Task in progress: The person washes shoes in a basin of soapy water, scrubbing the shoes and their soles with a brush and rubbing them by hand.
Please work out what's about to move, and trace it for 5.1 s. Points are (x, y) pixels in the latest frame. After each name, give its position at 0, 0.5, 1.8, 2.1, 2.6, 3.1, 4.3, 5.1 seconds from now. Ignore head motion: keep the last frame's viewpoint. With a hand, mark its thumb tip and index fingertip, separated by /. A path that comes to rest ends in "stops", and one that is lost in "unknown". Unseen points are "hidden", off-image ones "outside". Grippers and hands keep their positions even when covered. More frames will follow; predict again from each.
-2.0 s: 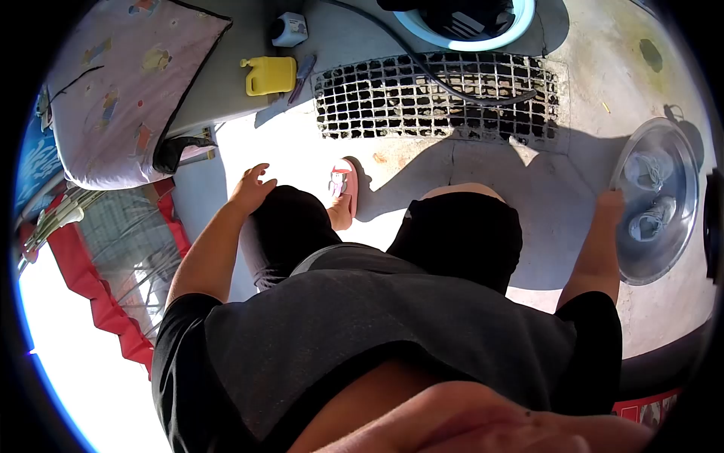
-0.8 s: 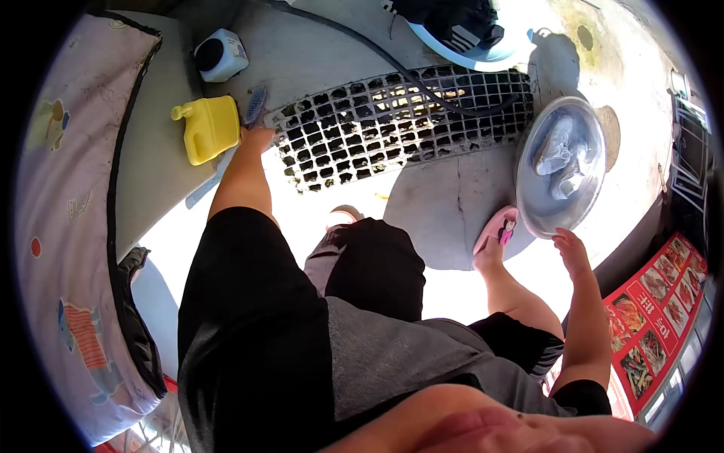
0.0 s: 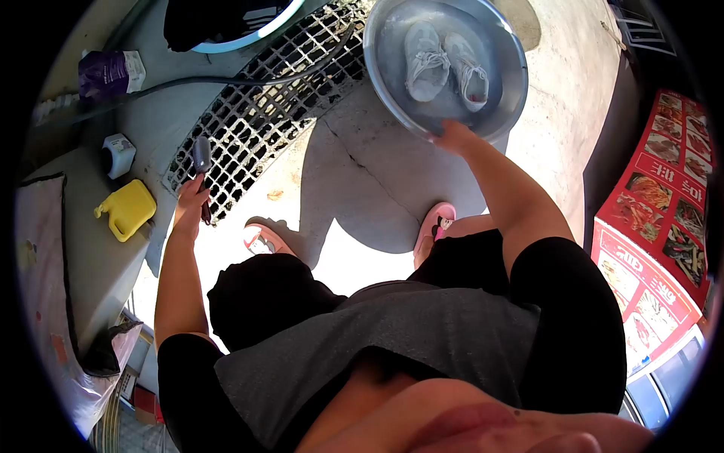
large metal basin: (446, 66) (456, 72) (446, 117) stops
pink scrub brush: (203, 170) (394, 105) (451, 145) (438, 143) (432, 148) (441, 139) (486, 126) (461, 130)
white sneaker: (466, 71) (466, 71) (465, 100) (454, 106) (451, 109) (459, 123) (457, 126) (435, 125)
left hand: (207, 192)/(205, 177) (387, 143)/(390, 119) (450, 170)/(443, 155) (436, 166)/(431, 152) (427, 170)/(424, 157) (436, 160)/(434, 148) (436, 164)/(430, 158) (464, 147)/(430, 116)
right hand: (436, 140)/(443, 129) (456, 150)/(452, 144) (473, 136)/(471, 122) (470, 139)/(465, 128) (461, 127)/(459, 126) (486, 122)/(484, 125) (476, 129)/(468, 122) (448, 142)/(442, 131)

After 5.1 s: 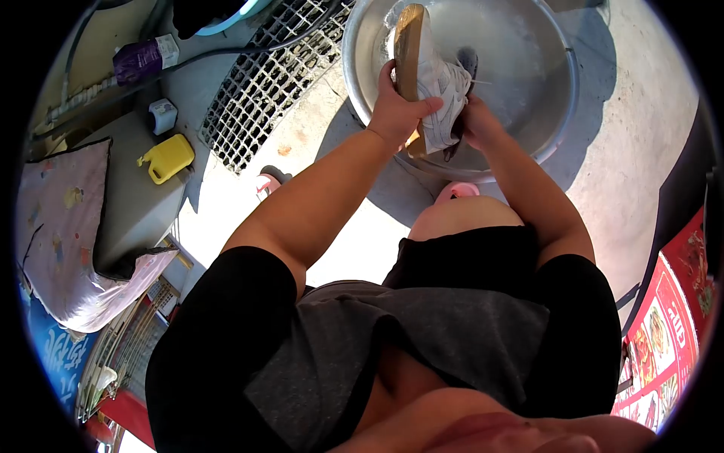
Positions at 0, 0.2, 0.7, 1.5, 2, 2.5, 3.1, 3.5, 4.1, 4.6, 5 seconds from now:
pink scrub brush: (464, 85) (461, 131) (451, 146) (301, 125) (478, 56) (317, 143) (295, 129) (303, 119) (292, 111) (310, 120) (316, 128)
white sneaker: (430, 79) (437, 54) (431, 55) (301, 142) (300, 135) (290, 140) (296, 139) (306, 132) stops
left hand: (444, 104)/(405, 66) (441, 104)/(395, 46) (435, 112)/(395, 46) (288, 162)/(294, 164) (290, 138)/(301, 136) (288, 141)/(297, 136) (297, 144)/(303, 138) (306, 136)/(315, 137) (306, 136)/(314, 136) (302, 135)/(313, 137) (306, 147)/(310, 149)
right hand: (447, 100)/(444, 87) (453, 102)/(450, 89) (439, 100)/(428, 96) (305, 147)/(307, 145) (469, 55)/(477, 50) (324, 153)/(317, 139) (306, 138)/(297, 129) (316, 130)/(303, 120) (304, 122)/(292, 112) (324, 131)/(310, 122) (329, 137)/(314, 130)

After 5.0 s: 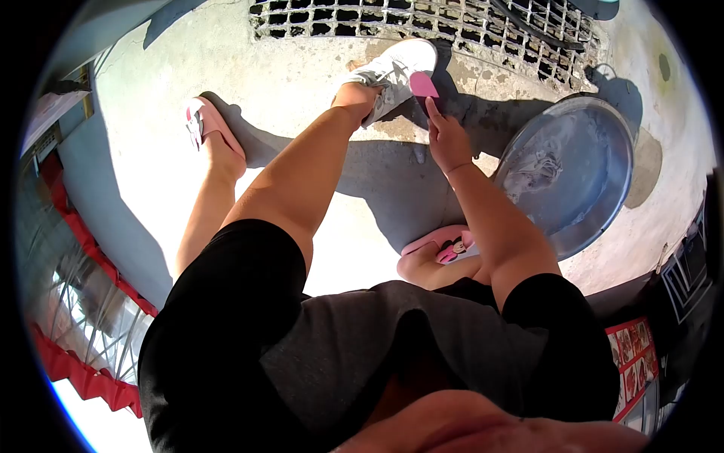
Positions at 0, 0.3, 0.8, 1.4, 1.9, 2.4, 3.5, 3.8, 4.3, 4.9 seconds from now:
pink scrub brush: (425, 93) (409, 68) (384, 74) (388, 40) (429, 78) (379, 91) (298, 95) (395, 82) (385, 79) (338, 67)
white sneaker: (393, 79) (382, 76) (390, 68) (385, 70) (382, 89) (376, 94) (389, 95) (378, 87) (377, 92) (383, 96)
left hand: (377, 86)/(372, 90) (380, 78)/(384, 78) (357, 57)/(383, 65) (339, 56)/(380, 61) (380, 101)/(374, 89) (390, 116)/(387, 102) (367, 121)/(371, 117) (376, 109)/(383, 110) (377, 111)/(383, 104) (374, 127)/(380, 121)
right hand: (429, 115)/(422, 92) (417, 95)/(410, 73) (388, 100)/(384, 77) (403, 62)/(393, 44) (435, 96)/(433, 71) (390, 116)/(377, 91) (318, 102)/(301, 91) (413, 102)/(398, 81) (405, 96)/(391, 76) (353, 86)/(342, 70)

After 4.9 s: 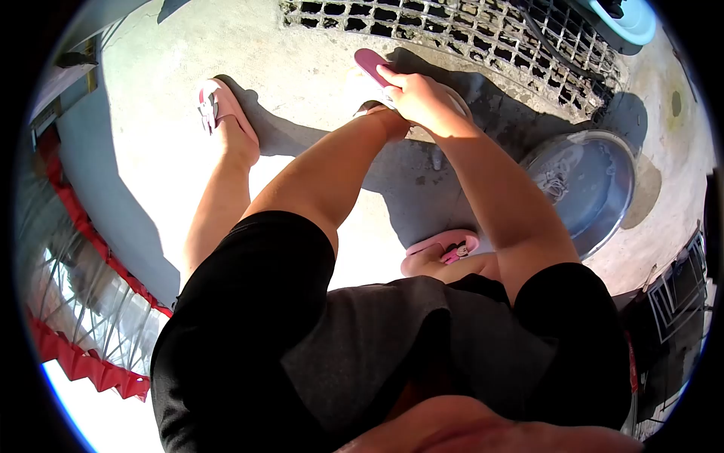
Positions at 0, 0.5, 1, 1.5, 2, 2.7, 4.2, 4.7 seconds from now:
pink scrub brush: (377, 69) (399, 75) (451, 99) (470, 119) (431, 109) (432, 54) (442, 103) (460, 96)
white sneaker: (409, 100) (396, 94) (408, 96) (421, 95) (424, 96) (421, 100) (430, 91) (427, 91)
left hand: (398, 130)/(403, 123) (402, 125)/(405, 116) (403, 122)/(406, 114) (416, 89)/(420, 96) (414, 90)/(421, 88) (400, 75)/(410, 82) (397, 68)/(418, 75) (403, 72)/(421, 75)
right hand: (390, 91)/(379, 72) (414, 96)/(403, 78) (457, 123)/(450, 101) (471, 144)/(471, 121) (433, 127)/(432, 102) (432, 75)/(434, 53) (446, 126)/(441, 101) (460, 123)/(461, 100)

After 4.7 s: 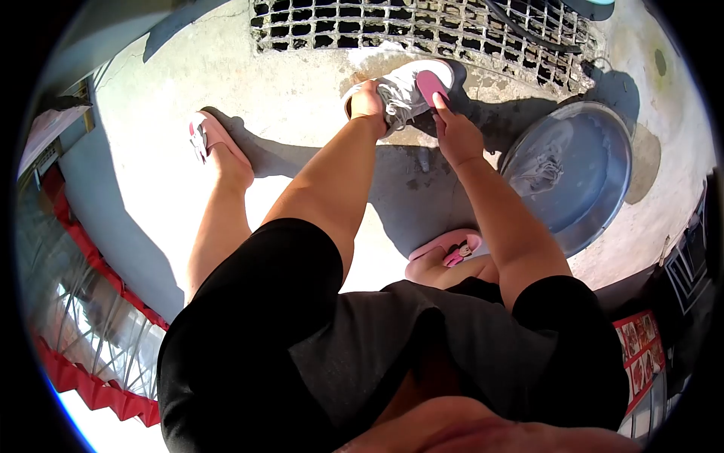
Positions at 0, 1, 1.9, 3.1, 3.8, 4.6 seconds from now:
pink scrub brush: (433, 93) (394, 122) (404, 57) (430, 94) (377, 80) (400, 128)
white sneaker: (400, 94) (378, 70) (373, 69) (381, 63) (341, 75) (334, 79)
left hand: (374, 79)/(393, 80) (370, 83)/(380, 78) (363, 77)/(373, 75) (402, 105)/(382, 106) (358, 82)/(371, 74) (348, 87)/(352, 81)
right hand: (438, 120)/(435, 97) (392, 135)/(400, 114) (400, 78)/(406, 56) (427, 109)/(436, 91) (384, 100)/(382, 77) (408, 147)/(402, 124)

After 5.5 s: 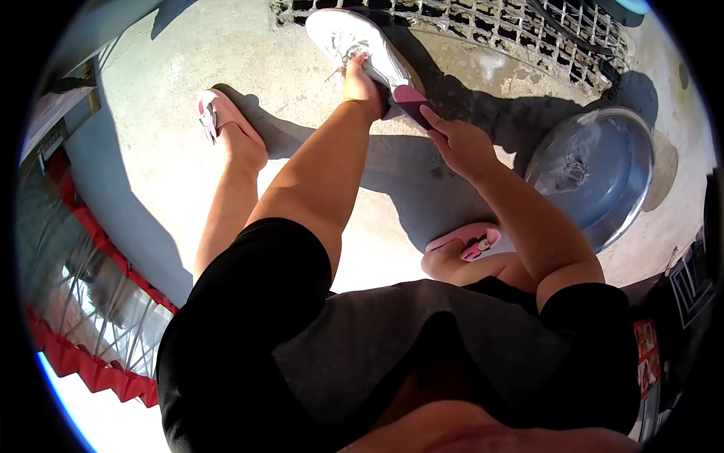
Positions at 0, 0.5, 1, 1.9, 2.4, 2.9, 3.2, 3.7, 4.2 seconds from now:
pink scrub brush: (415, 108) (422, 109) (444, 79) (466, 103) (465, 87) (504, 74) (415, 110) (433, 102) (442, 57)
white sneaker: (361, 59) (360, 59) (369, 54) (392, 64) (391, 60) (403, 67) (409, 65) (414, 59) (414, 60)
left hand: (360, 52)/(382, 48) (361, 56)/(375, 48) (422, 74)/(411, 79) (448, 44)/(434, 54) (441, 33)/(432, 46) (458, 83)/(436, 75) (433, 23)/(418, 43) (447, 20)/(435, 29) (439, 19)/(433, 33)
right hand: (432, 132)/(421, 111) (428, 131)/(428, 108) (448, 91)/(451, 73) (461, 126)/(468, 98) (460, 107)/(467, 86) (497, 81)/(508, 68) (411, 125)/(419, 106) (423, 116)/(436, 93) (438, 77)/(445, 54)

